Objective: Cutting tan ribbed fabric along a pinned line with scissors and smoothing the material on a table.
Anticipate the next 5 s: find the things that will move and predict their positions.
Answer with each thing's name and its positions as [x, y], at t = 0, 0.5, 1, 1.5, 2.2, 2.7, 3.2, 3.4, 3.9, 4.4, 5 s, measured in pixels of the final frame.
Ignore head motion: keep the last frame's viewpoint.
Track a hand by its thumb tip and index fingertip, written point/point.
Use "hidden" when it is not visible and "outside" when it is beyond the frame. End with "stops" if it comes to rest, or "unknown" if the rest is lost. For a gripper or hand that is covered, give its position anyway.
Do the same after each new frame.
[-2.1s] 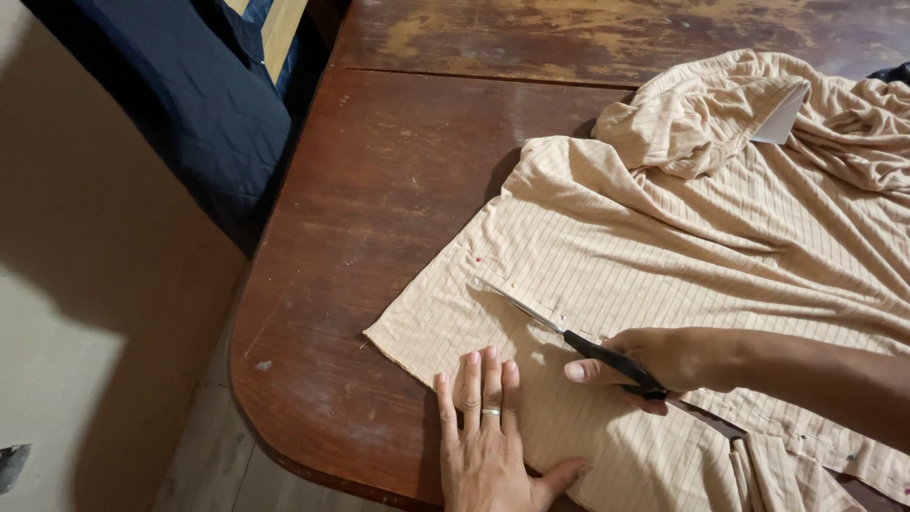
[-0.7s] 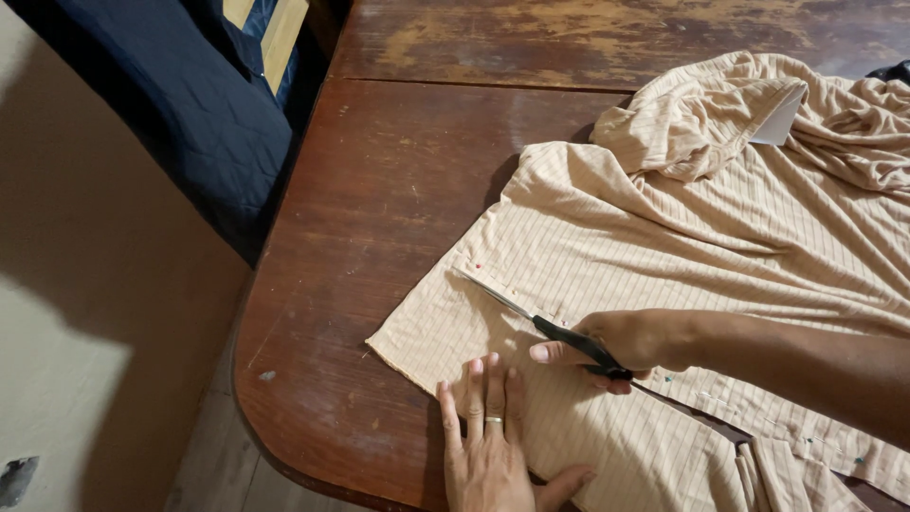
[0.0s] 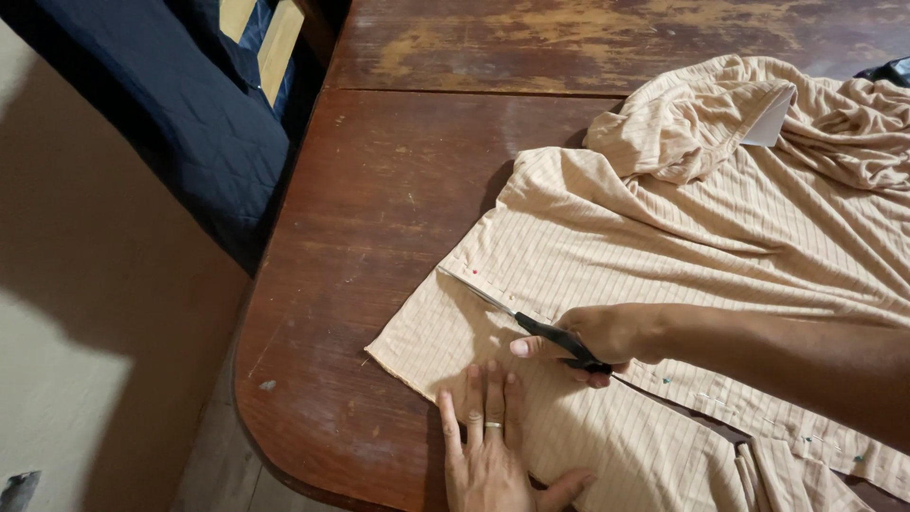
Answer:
black-handled scissors: [520, 319] [512, 311] [503, 306] [496, 303] [485, 299] [482, 300] [481, 299] [483, 275] outside outside outside
tan ribbed fabric strip: [611, 435] [611, 435] [611, 435] [611, 435] [611, 435] [611, 435] [611, 435] [611, 435] [611, 435] [503, 390] [590, 434]
left hand: [597, 475]/[511, 372] [591, 477]/[509, 375] [588, 475]/[508, 372] [588, 474]/[507, 374] [590, 470]/[510, 375] [589, 475]/[509, 375] [591, 474]/[510, 373] [587, 467]/[507, 375] [496, 386]/[445, 333] [378, 299]/[363, 290] [437, 313]/[434, 317]
right hand: [506, 350]/[581, 376] [493, 337]/[564, 367] [482, 331]/[555, 359] [475, 328]/[545, 355] [463, 318]/[533, 351] [461, 319]/[531, 343] [474, 324]/[531, 347] [495, 306]/[522, 327] outside outside outside

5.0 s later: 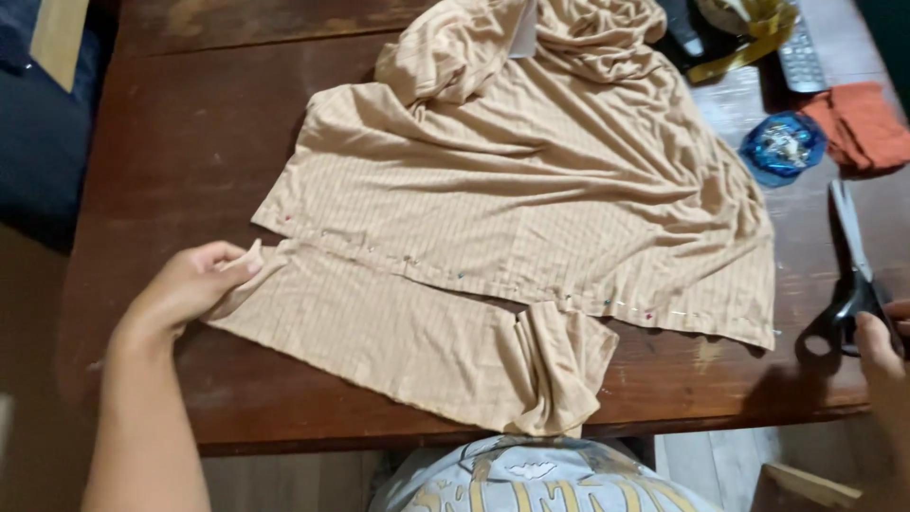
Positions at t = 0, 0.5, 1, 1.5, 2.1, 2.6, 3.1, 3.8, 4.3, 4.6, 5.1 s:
tan ribbed fabric strip: [412, 341] [291, 318] [244, 332] [408, 357] [417, 354] [412, 352] [396, 349] [293, 358] [293, 358] [303, 369] [297, 366]
right hand: [868, 312]/[886, 311] [570, 362]/[593, 360] [558, 376]/[581, 346] [573, 378]/[573, 353] [563, 390]/[561, 380] [586, 381]/[568, 364] [552, 339]/[557, 305] [385, 307]/[366, 314] [413, 371]/[406, 355] [418, 384]/[402, 368] [416, 381]/[407, 364]

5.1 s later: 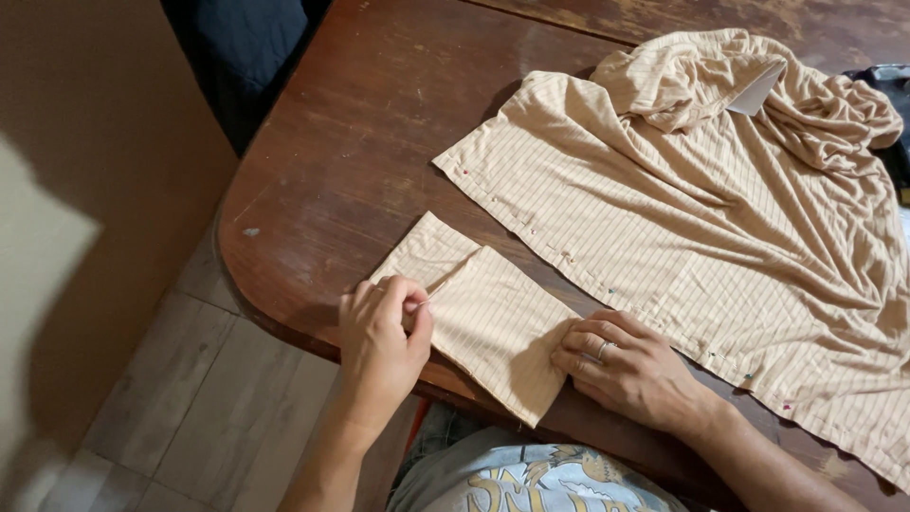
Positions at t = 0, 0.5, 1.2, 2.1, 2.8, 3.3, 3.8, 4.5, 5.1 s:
tan ribbed fabric strip: [481, 316] [485, 318] [515, 332] [543, 351] [776, 314] [879, 299] [819, 268] [839, 205] [909, 206]
left hand: [421, 306]/[421, 308] [522, 384]/[521, 319] [485, 345]/[496, 310] [517, 376]/[486, 298] unknown
right hand: [563, 374]/[555, 355] [570, 402]/[557, 383] [535, 295]/[521, 273] [495, 303]/[487, 276] [699, 330]/[692, 315] [865, 263]/[847, 249] [816, 206]/[800, 198] [809, 210]/[802, 158] [868, 220]/[855, 175]

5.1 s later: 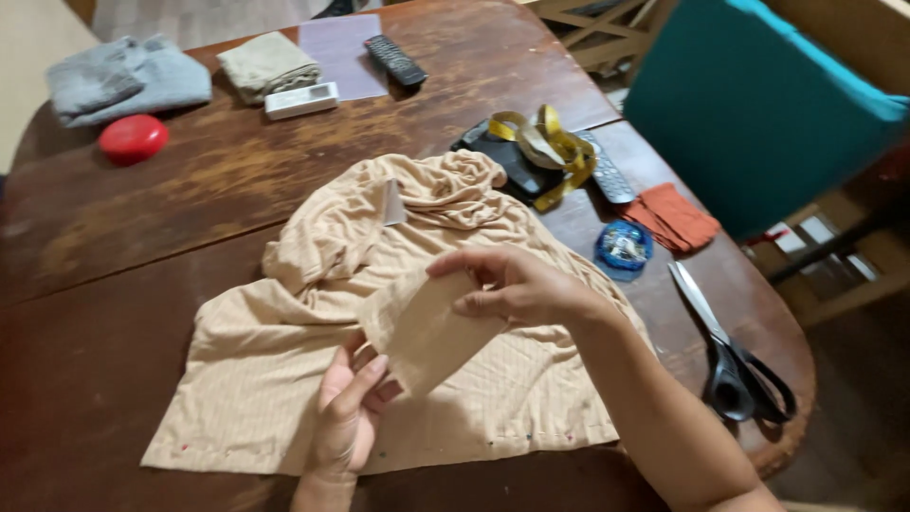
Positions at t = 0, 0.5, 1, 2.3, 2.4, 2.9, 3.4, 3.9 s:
tan ribbed shirt: [377, 284] [377, 284] [417, 346] [417, 360] [416, 361] [426, 359] [425, 361] [423, 352]
tan ribbed fabric strip: [431, 324] [702, 211] [682, 227] [671, 229] stops
left hand: [380, 360]/[373, 326] [329, 355]/[265, 306] [311, 476]/[231, 444] [260, 379]/[269, 369] [268, 381]/[277, 372] [282, 366]/[285, 365] [271, 369]/[279, 363] [270, 369]/[269, 360]
right hand: [460, 305]/[434, 275] [725, 188]/[721, 159] [709, 253]/[716, 238] [503, 313]/[499, 305] [499, 294]/[495, 290] [483, 248]/[482, 231] [466, 256]/[464, 247] [459, 264]/[456, 252]

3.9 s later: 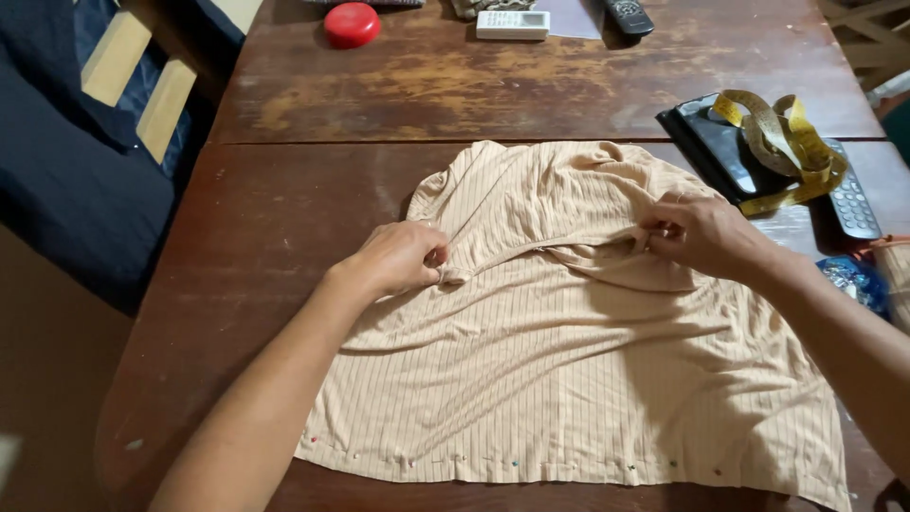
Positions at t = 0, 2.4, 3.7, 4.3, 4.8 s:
tan ribbed shirt: [569, 316] [524, 224] [402, 199] [418, 298] [469, 289]
left hand: [433, 276]/[435, 268] outside/[340, 5] outside [628, 151]/[632, 155] [714, 202]/[717, 201]
right hand: [643, 242]/[642, 229] [778, 68]/[748, 77] [662, 219]/[593, 224] [718, 364]/[716, 368] unknown

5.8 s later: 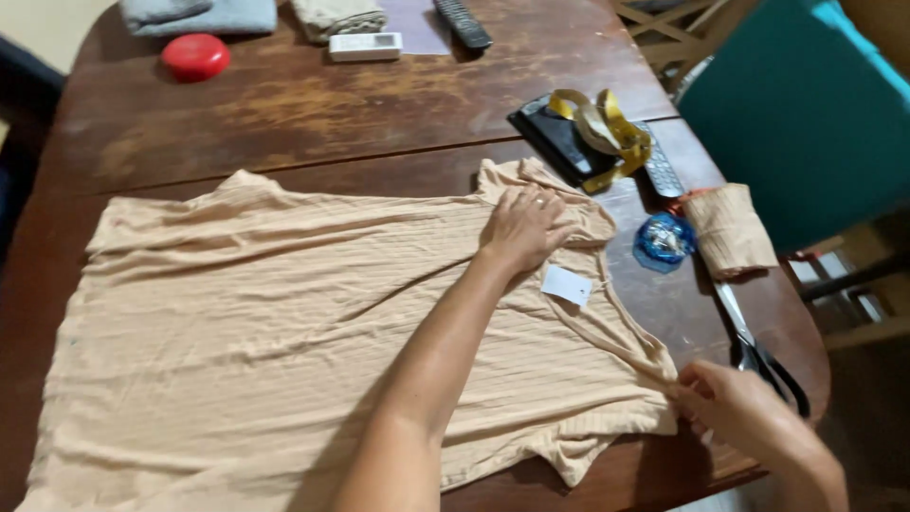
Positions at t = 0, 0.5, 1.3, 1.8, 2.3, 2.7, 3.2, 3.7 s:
tan ribbed shirt: [348, 334] [358, 335] [378, 317] [370, 327] [330, 352] [317, 359] [331, 362] [285, 409]
left hand: [575, 227]/[566, 205] [561, 203]/[552, 179] [161, 222]/[101, 227] [183, 242]/[131, 221] [78, 342]/[25, 310] outside/[55, 505] [4, 469]/outside outside
right hand: [676, 390]/[680, 405] [602, 245]/[593, 231] [528, 227]/[547, 206] [531, 224]/[548, 203] [565, 260]/[562, 243] [536, 317]/[541, 308] [531, 330]/[533, 319] [537, 324]/[539, 300]

